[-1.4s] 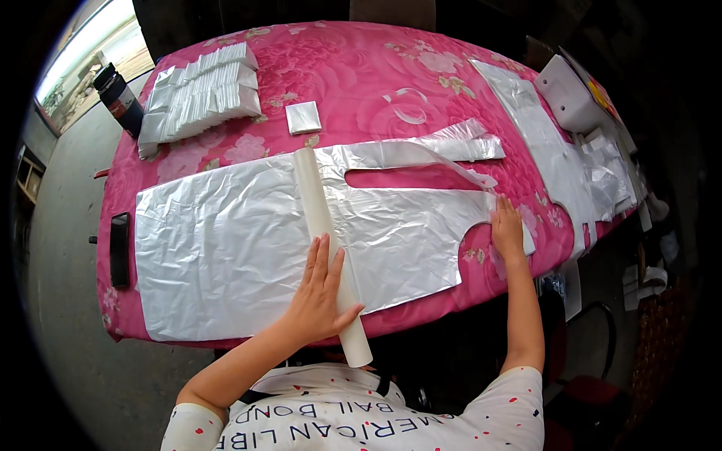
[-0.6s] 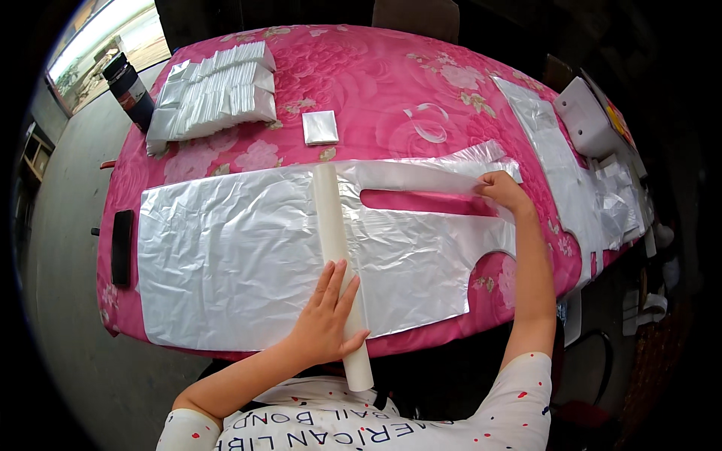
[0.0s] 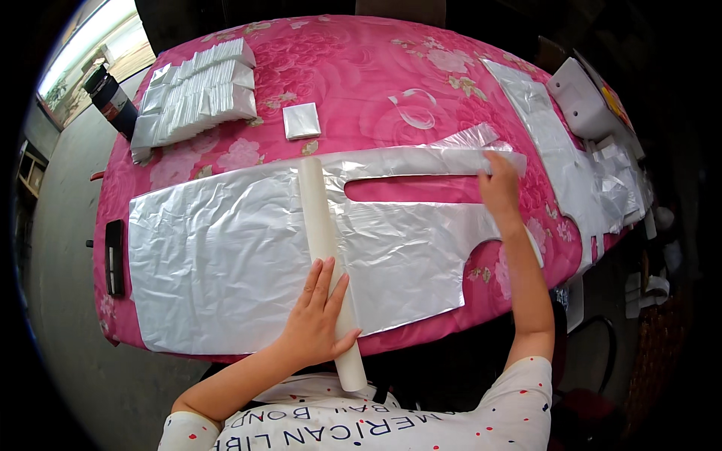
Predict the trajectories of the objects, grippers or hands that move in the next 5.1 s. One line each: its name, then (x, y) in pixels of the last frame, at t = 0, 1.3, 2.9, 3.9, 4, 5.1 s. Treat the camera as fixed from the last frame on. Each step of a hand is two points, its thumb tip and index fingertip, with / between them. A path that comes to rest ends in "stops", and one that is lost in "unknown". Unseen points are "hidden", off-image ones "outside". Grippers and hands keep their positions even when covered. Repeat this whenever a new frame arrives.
white plastic tube: (329, 272) (337, 285) (353, 279) (360, 276) (360, 276) (369, 270)
thin white plastic apron: (282, 248) (293, 260) (277, 255) (296, 241) (291, 244) (279, 276)
left hand: (357, 331)/(344, 278) (373, 311)/(366, 272) (330, 286)/(323, 246) unknown
right hand: (481, 171)/(485, 154) (387, 288)/(392, 279) (353, 345)/(376, 344) (517, 106)/(505, 95) (501, 81)/(484, 70) (358, 273)/(351, 244)

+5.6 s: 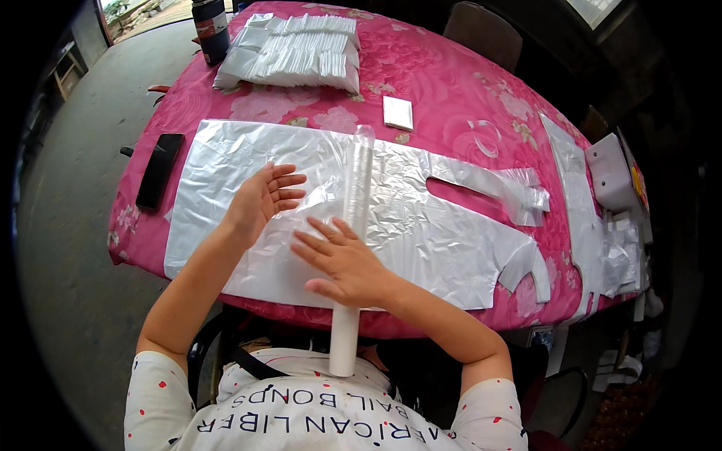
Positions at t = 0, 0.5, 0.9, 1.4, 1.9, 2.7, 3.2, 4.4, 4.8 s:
white plastic tube: (353, 248) (267, 239) (210, 222) (226, 230) (266, 231) (298, 258) (296, 296) (330, 280) (350, 254)
thin white plastic apron: (322, 214) (236, 205) (198, 192) (204, 198) (251, 203) (311, 238) (314, 276) (352, 228) (354, 219)
left hand: (268, 161)/(295, 169) (183, 304)/(197, 294) (206, 315)/(179, 284) (194, 324)/(241, 299) (233, 351)/(260, 332) (278, 324)/(286, 314) (269, 352)/(282, 342) (300, 293)/(310, 260) (327, 337)/(341, 288)
right hand: (304, 290)/(294, 245) (248, 260)/(232, 235) (161, 216)/(155, 186) (187, 188)/(198, 180) (233, 215)/(233, 194) (284, 247)/(295, 229) (383, 197)/(377, 201) (403, 165)/(402, 164) (398, 157)/(398, 154)

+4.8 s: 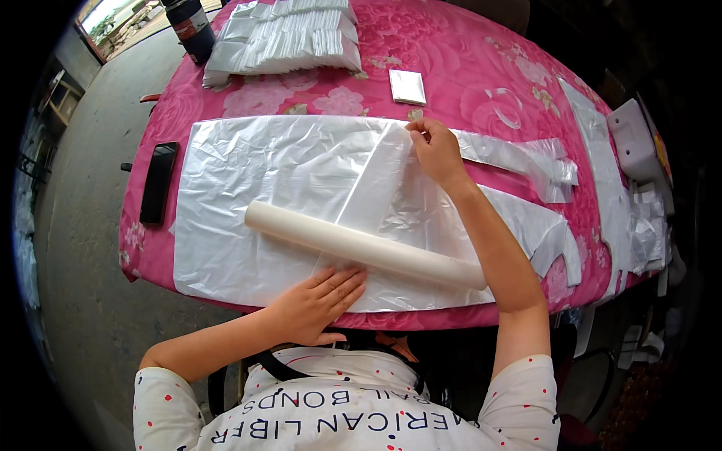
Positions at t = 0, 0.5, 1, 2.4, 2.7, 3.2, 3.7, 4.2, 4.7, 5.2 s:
white plastic tube: (367, 247) (409, 221) (384, 270) (387, 156) stops
thin white plastic apron: (368, 209) (353, 233) (362, 232) (360, 265) (361, 214) (362, 220) (365, 228) (364, 249) (361, 234) (363, 228)
left hand: (349, 338)/(360, 284) (355, 342)/(364, 294) (349, 329)/(377, 309) (343, 295)/(356, 261) (341, 242)/(338, 221) (370, 280)/(364, 230) (356, 273)/(362, 226) (347, 291)/(369, 269) (345, 247)/(339, 214) (376, 256)/(376, 210)
right hand: (410, 135)/(410, 131) (408, 239)/(406, 199) (392, 287)/(375, 258) (380, 281)/(368, 264) (378, 239)/(379, 245) (378, 245)/(389, 213) (380, 258)/(371, 221) (388, 266)/(371, 256) (380, 235)/(383, 243) (380, 227)/(390, 248)

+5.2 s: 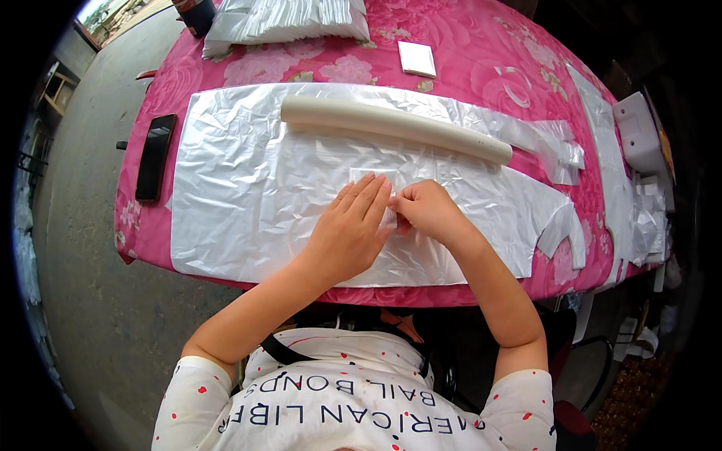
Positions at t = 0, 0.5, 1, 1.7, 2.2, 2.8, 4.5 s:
white plastic tube: (399, 125) (399, 125) (399, 125) (399, 125) (399, 125) (410, 182) (444, 223)
thin white plastic apron: (373, 197) (378, 201) (367, 193) (344, 221) (428, 63) stops
thin white plastic apron: (322, 180) (322, 180) (322, 180) (322, 180) (322, 180) (322, 180) (379, 182)
left hand: (385, 229)/(386, 180) (399, 243)/(373, 171) (319, 324)/(329, 306) (285, 305)/(284, 290) (294, 311)/(294, 295) (374, 275)/(379, 224) (440, 275)/(451, 227)
right hand: (389, 199)/(398, 221) (394, 224)/(409, 222) (338, 210)/(343, 166) (345, 240)/(345, 232) (428, 69)/(443, 69) (429, 238)/(438, 197) (567, 232)/(568, 230)

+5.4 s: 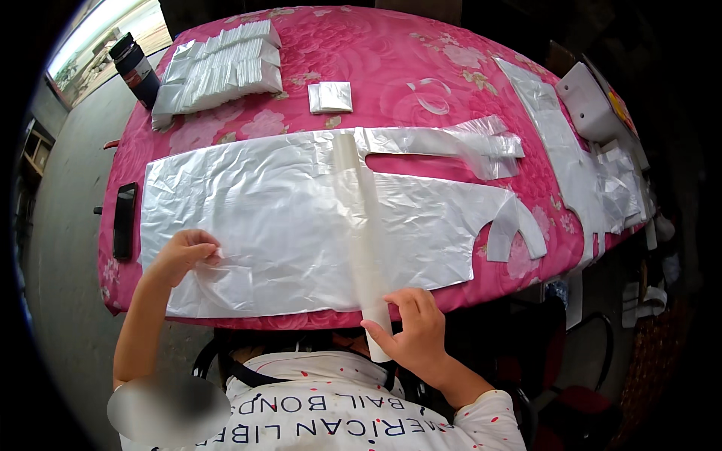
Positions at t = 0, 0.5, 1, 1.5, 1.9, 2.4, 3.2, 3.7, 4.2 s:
white plastic tube: (361, 242) (366, 251) (362, 252) (362, 250) (362, 250) (362, 250) (363, 251) (368, 251) (238, 262)
thin white plastic apron: (310, 220) (304, 222) (302, 214) (300, 214) (303, 213) (284, 195) (261, 225) (266, 231) (187, 233)
left hand: (212, 248)/(215, 248) (293, 248)/(301, 217) (348, 257)/(342, 216) (350, 256)/(344, 215) (352, 258)/(346, 214) (354, 255)/(347, 216) (315, 181)/(320, 157) (305, 147)/(318, 157) (172, 265)/(186, 255)
right hand: (366, 322)/(390, 298) (367, 335)/(384, 330) (366, 274)/(378, 271) (374, 139)/(371, 131) (523, 140)/(517, 132) (186, 184)/(180, 160) (336, 270)/(322, 254) (372, 283)/(356, 263) (261, 272)/(223, 274)

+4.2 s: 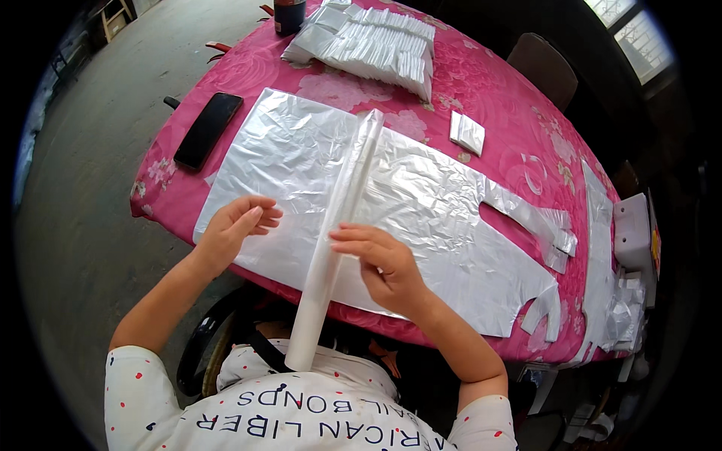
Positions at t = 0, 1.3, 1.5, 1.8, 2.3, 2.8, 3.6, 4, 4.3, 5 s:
white plastic tube: (333, 239) (251, 226) (239, 197) (263, 208) (335, 211) (344, 222) (317, 284) (317, 285) (308, 308) (383, 247)
thin white plastic apron: (322, 192) (251, 184) (246, 165) (264, 171) (352, 180) (365, 191) (344, 266) (345, 266) (439, 235) (389, 215)
left hand: (256, 208)/(273, 204) (239, 310)/(230, 291) (221, 305)/(212, 279) (222, 334)/(250, 316) (320, 329)/(315, 314) (330, 316)/(321, 288) (281, 329)/(287, 331) (276, 336)/(283, 335) (242, 353)/(249, 345) (348, 321)/(373, 290)
right hand: (368, 262)/(335, 249) (230, 221)/(226, 194) (214, 194)/(225, 147) (238, 178)/(272, 144) (321, 211)/(316, 165) (315, 242)/(321, 212) (423, 197)/(417, 200) (421, 202)/(419, 207) (508, 194)/(506, 198) (431, 170)/(429, 172)

